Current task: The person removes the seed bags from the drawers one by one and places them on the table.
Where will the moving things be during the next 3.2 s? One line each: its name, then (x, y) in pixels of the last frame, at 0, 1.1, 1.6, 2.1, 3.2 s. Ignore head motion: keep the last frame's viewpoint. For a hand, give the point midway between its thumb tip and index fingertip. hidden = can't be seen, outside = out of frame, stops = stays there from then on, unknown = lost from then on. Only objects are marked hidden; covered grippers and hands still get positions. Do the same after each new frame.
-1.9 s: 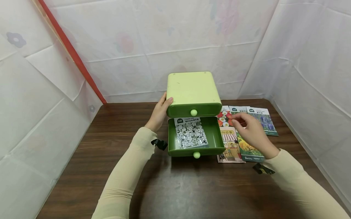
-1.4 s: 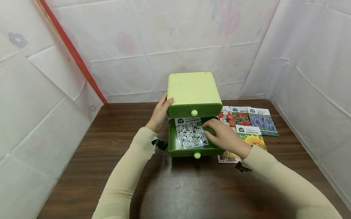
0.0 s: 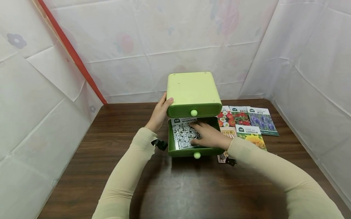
white-flower seed packet: (186, 134) (185, 134) (186, 134) (186, 134) (198, 134)
right hand: (185, 133) (193, 123) (193, 126) (192, 129) (203, 130)

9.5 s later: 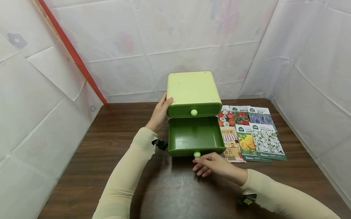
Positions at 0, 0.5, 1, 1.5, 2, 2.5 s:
green drawer with round knob: (196, 138) (196, 138) (196, 136) (196, 132) (195, 127) hidden
right hand: (190, 162) (189, 157) (188, 154) (188, 148) (187, 138) unknown

